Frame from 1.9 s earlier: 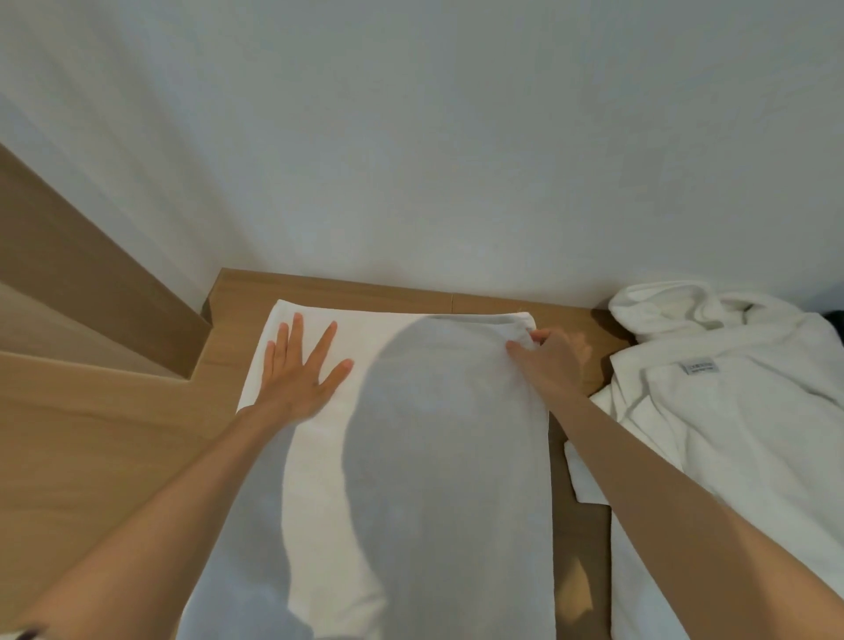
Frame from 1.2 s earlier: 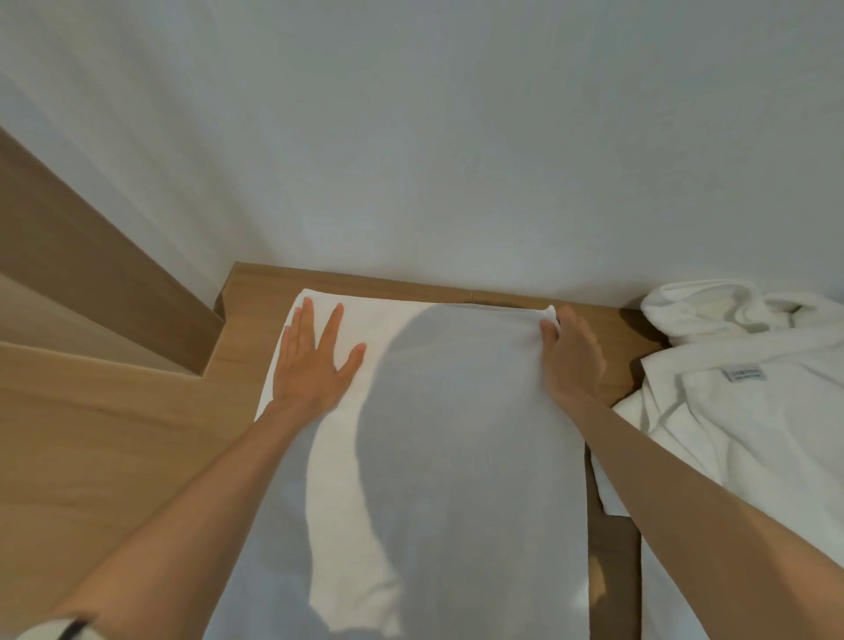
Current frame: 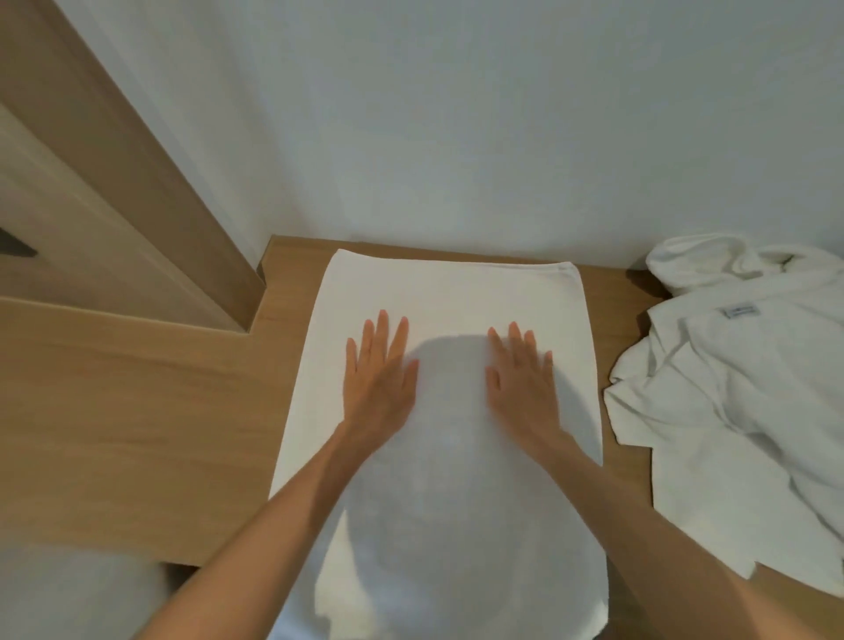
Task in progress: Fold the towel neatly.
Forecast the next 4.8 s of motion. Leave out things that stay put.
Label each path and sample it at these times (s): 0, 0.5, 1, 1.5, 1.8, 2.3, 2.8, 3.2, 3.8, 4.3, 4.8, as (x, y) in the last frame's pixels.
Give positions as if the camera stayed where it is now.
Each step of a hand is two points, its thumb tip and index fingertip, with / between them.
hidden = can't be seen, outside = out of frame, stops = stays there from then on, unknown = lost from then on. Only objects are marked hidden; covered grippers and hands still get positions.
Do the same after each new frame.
white towel: (446, 422) (446, 422) (447, 418) (437, 431) (437, 431) (433, 434) (433, 438) (434, 435) (435, 429) (447, 444) (446, 442)
left hand: (410, 355)/(399, 315) (373, 372)/(359, 331) (378, 355)/(360, 316) (418, 448)/(412, 402) (506, 502)/(460, 427) (502, 494)/(469, 433) (496, 463)/(478, 432) (553, 474)/(504, 479) (496, 490)/(482, 495) (539, 474)/(538, 520) (464, 540)/(440, 470)
right hand: (494, 363)/(498, 324) (505, 391)/(520, 353) (510, 366)/(515, 331) (545, 478)/(549, 429) (571, 526)/(591, 512) (565, 532)/(539, 498) (572, 531)/(565, 494) (536, 556)/(497, 519) (574, 582)/(544, 535) (658, 556)/(632, 550) (574, 598)/(601, 598)

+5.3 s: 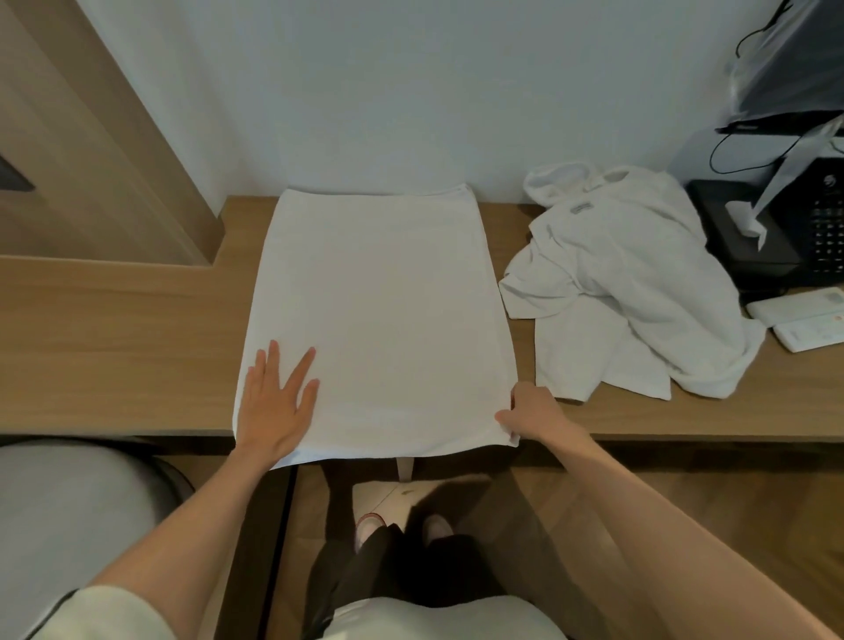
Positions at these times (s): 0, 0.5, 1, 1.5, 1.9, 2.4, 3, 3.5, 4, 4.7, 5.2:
white towel: (378, 323) (379, 322) (379, 322) (382, 326) (384, 323) (370, 317) (340, 222) (340, 283) (355, 354) (369, 333) (357, 315)
left hand: (316, 380)/(306, 343) (367, 353)/(358, 317) (284, 333)/(280, 307) (266, 292)/(261, 292) (274, 300)/(267, 309) (237, 273)/(233, 297) (124, 156)/(117, 144) (170, 202)/(161, 168) (240, 295)/(247, 291) (318, 296)/(313, 268) (272, 320)/(239, 282)
right hand: (499, 412)/(507, 410) (401, 362)/(400, 330) (477, 337)/(488, 313) (471, 301)/(505, 288) (469, 303)/(492, 300) (473, 257)/(491, 266) (511, 123)/(518, 126) (439, 220)/(494, 175) (452, 298)/(474, 285) (440, 285)/(477, 294) (429, 264)/(438, 278)

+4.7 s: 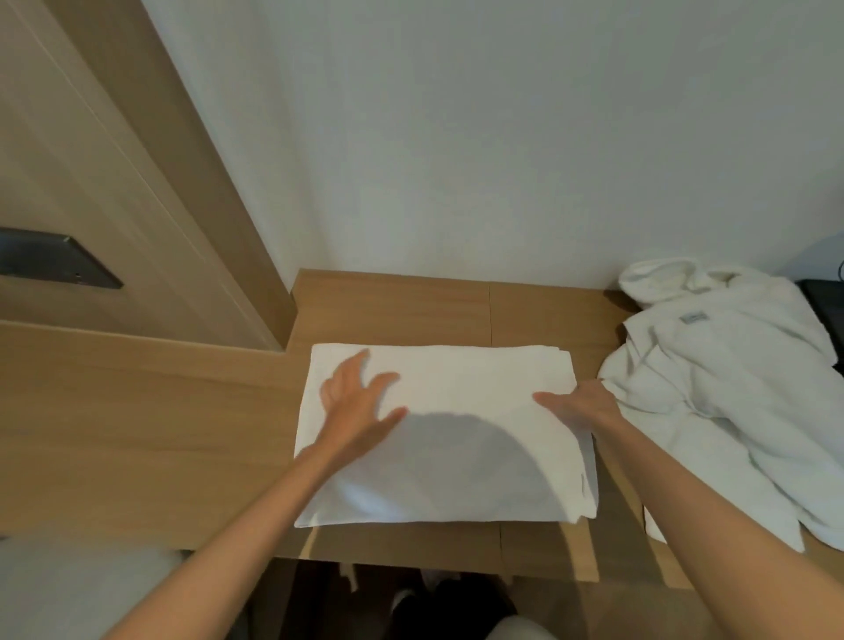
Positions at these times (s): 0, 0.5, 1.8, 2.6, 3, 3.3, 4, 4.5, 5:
white towel: (444, 431) (447, 430) (439, 424) (449, 456) (450, 454) (450, 454) (450, 454) (451, 444) (454, 428)
left hand: (405, 406)/(397, 370) (354, 430)/(320, 384) (313, 420)/(314, 422) (320, 472)/(321, 479) (390, 429)/(379, 383) (425, 426)/(430, 389) (361, 395)/(352, 355) (379, 374)/(377, 353) (353, 411)/(372, 389)
right hand: (532, 392)/(566, 398) (538, 390)/(539, 397) (557, 401)/(560, 383) (567, 478)/(573, 466) (509, 445)/(499, 395) (464, 443)/(465, 406) (530, 431)/(528, 392) (515, 393)/(511, 373) (542, 398)/(522, 381)

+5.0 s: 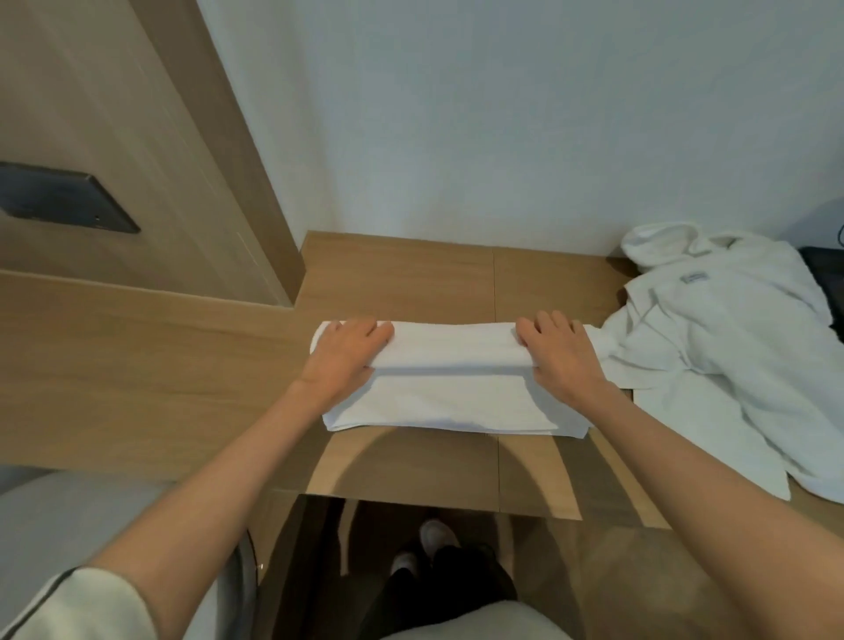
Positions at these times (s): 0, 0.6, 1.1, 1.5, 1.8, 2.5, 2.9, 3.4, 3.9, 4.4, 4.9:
white towel: (458, 375) (454, 405) (452, 400) (461, 358) (458, 371) (456, 375) (458, 278) (464, 361) (456, 362) (466, 352) (460, 362)
left hand: (361, 357)/(380, 337) (398, 392)/(405, 357) (380, 366)/(395, 329) (346, 322)/(398, 296) (374, 382)/(402, 340) (390, 356)/(386, 321) (362, 306)/(374, 273) (387, 346)/(366, 337) (344, 350)/(326, 361) (345, 328)/(337, 340) (347, 330)/(330, 340)
right hand: (543, 349)/(524, 333) (511, 410)/(517, 392) (510, 398)/(488, 348) (537, 336)/(513, 307) (523, 396)/(505, 341) (515, 374)/(524, 345) (539, 312)/(531, 275) (517, 361)/(524, 359) (558, 334)/(587, 343) (582, 323)/(585, 330) (575, 328)/(580, 338)

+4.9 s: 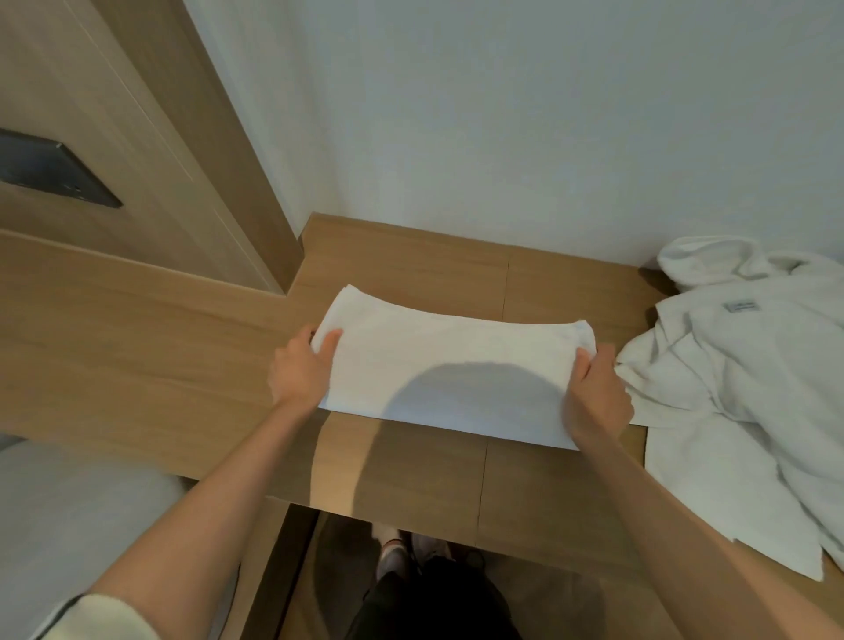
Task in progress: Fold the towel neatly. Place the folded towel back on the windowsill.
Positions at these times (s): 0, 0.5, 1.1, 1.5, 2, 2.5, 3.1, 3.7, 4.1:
white towel: (454, 373) (453, 376) (408, 363) (192, 437) outside outside outside outside outside
left hand: (333, 329)/(317, 336) (327, 332)/(309, 340) (253, 347)/(248, 354) outside outside unknown
right hand: (588, 351)/(593, 361) (576, 361)/(599, 378) (535, 305)/(549, 303) (315, 308)/(334, 304) outside outside outside outside outside

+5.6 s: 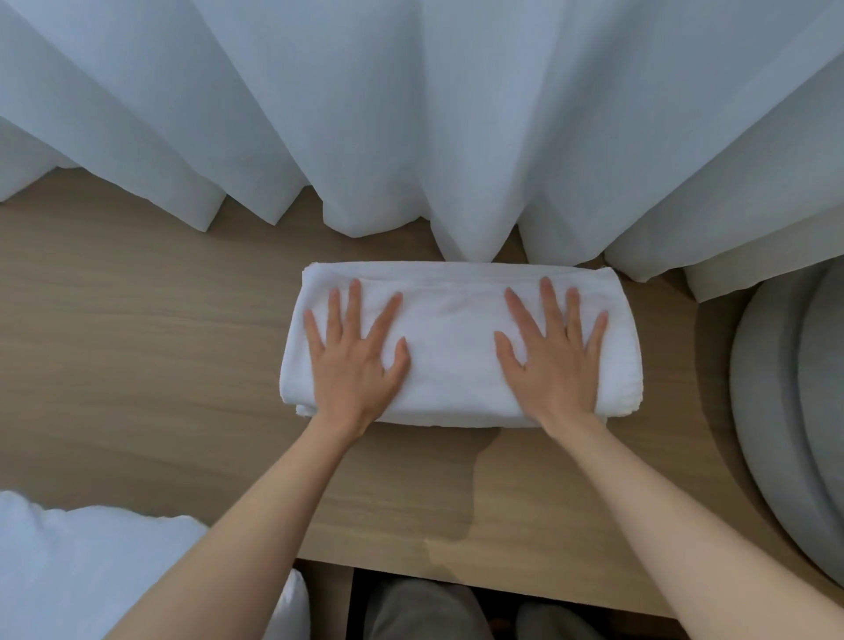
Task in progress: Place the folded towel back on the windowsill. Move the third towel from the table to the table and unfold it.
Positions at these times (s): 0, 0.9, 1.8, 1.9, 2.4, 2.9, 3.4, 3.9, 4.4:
left hand: (401, 337)/(391, 294) (429, 364)/(420, 304) unknown
right hand: (502, 332)/(516, 290) (591, 360)/(590, 304) unknown

